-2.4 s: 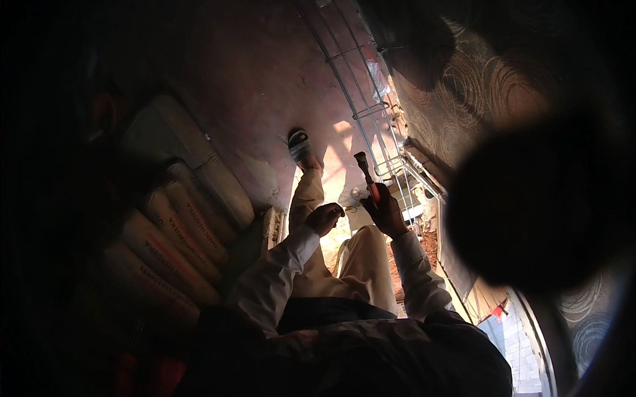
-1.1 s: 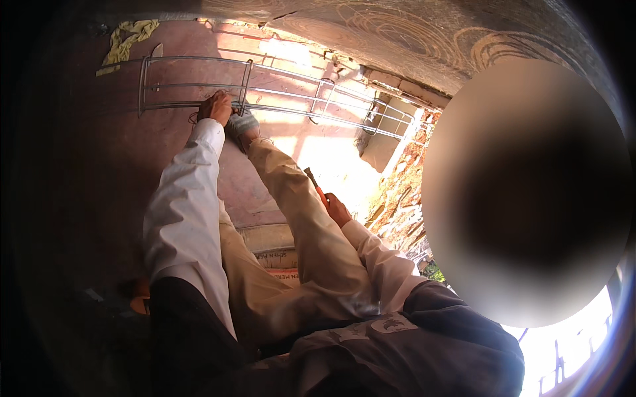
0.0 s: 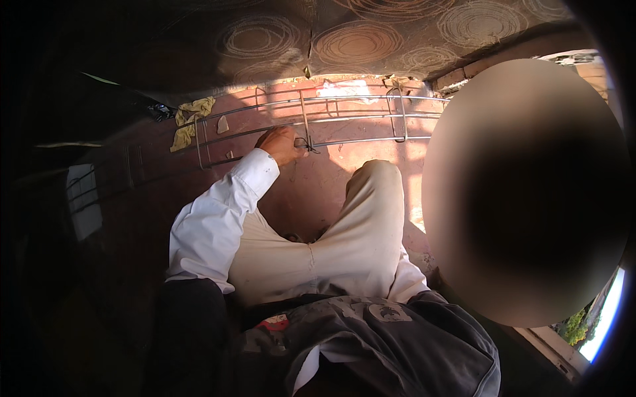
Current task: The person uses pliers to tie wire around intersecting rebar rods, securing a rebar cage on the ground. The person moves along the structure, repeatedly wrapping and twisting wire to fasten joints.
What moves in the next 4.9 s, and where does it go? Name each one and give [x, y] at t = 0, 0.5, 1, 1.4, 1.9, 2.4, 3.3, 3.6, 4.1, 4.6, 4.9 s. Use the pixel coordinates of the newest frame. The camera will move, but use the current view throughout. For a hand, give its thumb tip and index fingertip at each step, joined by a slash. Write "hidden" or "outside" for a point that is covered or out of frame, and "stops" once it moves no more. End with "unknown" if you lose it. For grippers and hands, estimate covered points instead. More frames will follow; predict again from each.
thin tie wire: [301, 145] [302, 142] [299, 148] [292, 156] [294, 171] [302, 164] [303, 152] [304, 155] [306, 161] [313, 162] [313, 163]
long rebar cage: [306, 121] [308, 120] [298, 117] [277, 122] [305, 113] [305, 116] [304, 112] [308, 116] stops
left hand: [303, 151]/[294, 147] [303, 147]/[299, 142] [295, 138]/[293, 137] [296, 159]/[300, 160] [285, 165]/[284, 162] [294, 149]/[298, 147] [305, 143]/[304, 139] [303, 145]/[304, 140] [306, 149]/[305, 142] [311, 148]/[309, 146] [311, 148]/[310, 146]
right hand: [382, 221]/[389, 220] [337, 142]/[346, 135] [315, 140]/[331, 132] [312, 140]/[330, 130] [307, 144]/[326, 137] [307, 146]/[326, 137] [312, 136]/[313, 132] [316, 154]/[315, 150] [315, 152]/[319, 147] [319, 141]/[323, 139] [327, 153]/[328, 151]

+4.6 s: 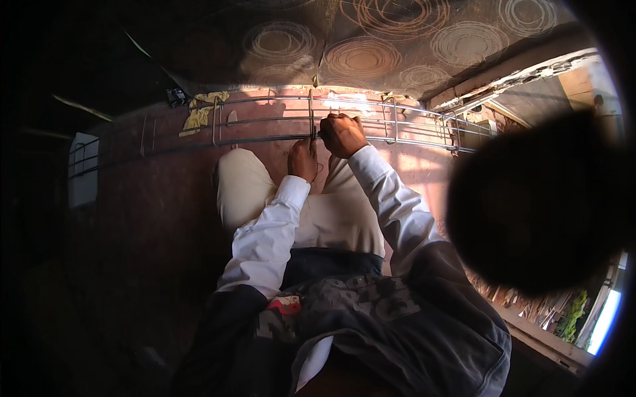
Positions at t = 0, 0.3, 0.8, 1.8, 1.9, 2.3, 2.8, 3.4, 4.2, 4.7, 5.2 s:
thin tie wire: [315, 154] [315, 155] [309, 158] [317, 160] [316, 160] [317, 160] [318, 159] [319, 157] [318, 151] [314, 138] [305, 140]
right hand: [323, 133]/[326, 132] [329, 146]/[329, 145] [328, 146]/[329, 140] [328, 132]/[322, 131] [327, 130]/[320, 124] [326, 130]/[320, 125] [323, 129]/[324, 128] [321, 138]/[325, 135] [316, 150]/[321, 142] [313, 140]/[317, 144] [315, 134]/[309, 138]

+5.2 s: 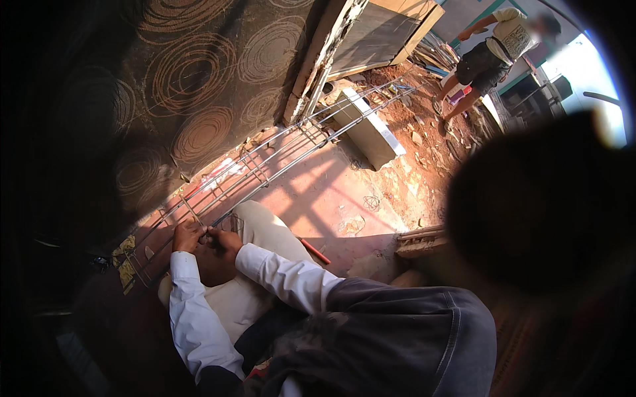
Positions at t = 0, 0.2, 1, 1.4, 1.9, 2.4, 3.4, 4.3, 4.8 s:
orange-handled pliers: [313, 250] [313, 250] [313, 250] [304, 248] [298, 247] [304, 238] [238, 228] [234, 236] [236, 251]
thin tie wire: [206, 235] [202, 237] [201, 241] [203, 252] [197, 245] [210, 252] [218, 231] stops
left hand: [206, 228]/[202, 226] [204, 228]/[199, 225] [202, 226]/[200, 223] [203, 232]/[197, 227] [202, 232]/[198, 227] [206, 230]/[198, 224] [224, 238]/[222, 241] [230, 236]/[227, 238] [224, 239]/[217, 235]
right hand: [210, 225]/[207, 231] [208, 234]/[210, 246] [211, 240]/[212, 238] [288, 215]/[289, 206] [307, 258]/[309, 246] [305, 246]/[305, 246] [262, 238]/[257, 231] [251, 243]/[254, 236] [243, 256]/[246, 253]

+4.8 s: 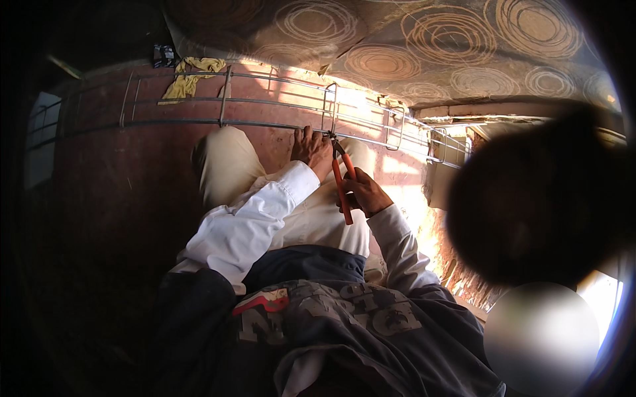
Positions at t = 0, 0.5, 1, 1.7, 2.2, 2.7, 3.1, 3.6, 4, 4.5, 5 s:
orange-handled pliers: [342, 174] [353, 185] [364, 173] [364, 164] [367, 157] hidden hidden hidden [367, 166] [400, 131] [394, 86]
thin tie wire: [327, 138] [336, 137] [344, 131] hidden hidden hidden hidden hidden [341, 107] [336, 96] [345, 106]
left hand: [331, 152]/[325, 142] [352, 166]/[348, 164] [366, 164]/[365, 161] [368, 168]/[371, 160] [368, 162]/[377, 148] [363, 128]/[363, 121] [364, 128]/[359, 129] [361, 134]/[358, 135] [352, 104]/[343, 105] [333, 83]/[335, 91] [354, 88]/[352, 99]
right hand: [344, 183]/[344, 181] [352, 188]/[355, 183] [359, 183]/[360, 190] [368, 175]/[377, 172] [378, 173]/[383, 158] [392, 149]/[395, 142] [390, 162]/[395, 146] [389, 166]/[395, 158] [377, 184]/[374, 185] [380, 144]/[376, 141] [368, 106]/[367, 102]

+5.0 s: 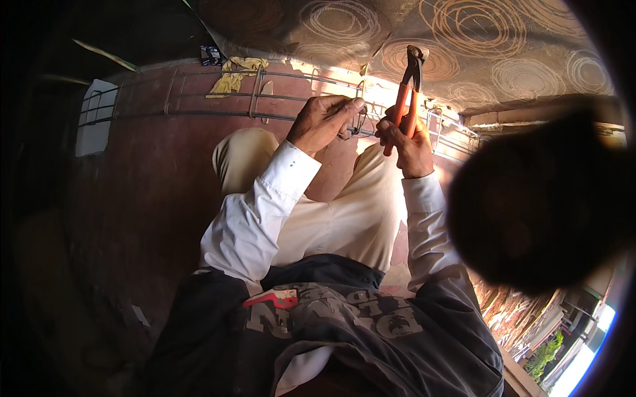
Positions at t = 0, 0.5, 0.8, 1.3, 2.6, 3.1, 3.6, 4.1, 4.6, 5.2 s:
orange-handled pliers: [406, 99] [388, 85] [376, 77] [353, 63] [384, 183] stops
thin tie wire: [353, 121] [343, 126] [337, 128] [327, 133] [312, 51] [345, 43] [351, 35] [321, 21] [341, 62] [351, 87]
long rebar cage: [358, 104] [358, 104] [358, 104] [358, 104] [358, 104] [350, 114] stops
left hand: [361, 101]/[364, 112] [366, 153]/[361, 151] [335, 135]/[334, 122] [323, 136]/[327, 134] [276, 82]/[288, 69] [304, 65]/[320, 55] [309, 48]/[327, 41] [293, 38]/[305, 33] [323, 105]/[321, 106] [352, 90]/[356, 91]
right hand: [386, 121]/[388, 115] [387, 113]/[390, 99] [360, 105]/[361, 89] [340, 95]/[332, 73] [388, 168]/[396, 158] [365, 115]/[363, 113] [359, 89]/[366, 94] [354, 82]/[367, 90] [350, 81]/[361, 85] [355, 82]/[366, 82]

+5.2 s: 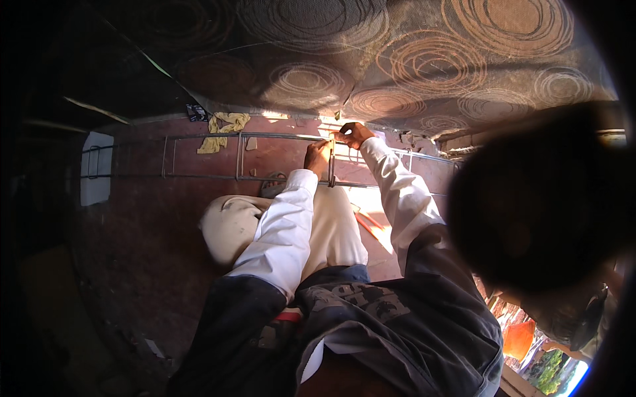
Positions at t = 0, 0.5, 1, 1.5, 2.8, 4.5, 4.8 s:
thin tie wire: [331, 142] [335, 142] [336, 140] [344, 140] [337, 144] stops
right hand: [334, 136]/[344, 134] [336, 131]/[327, 120] [341, 122]/[342, 123] [344, 131]/[345, 129] [345, 142]/[351, 134] [339, 139]/[337, 136] [343, 138]/[341, 135]

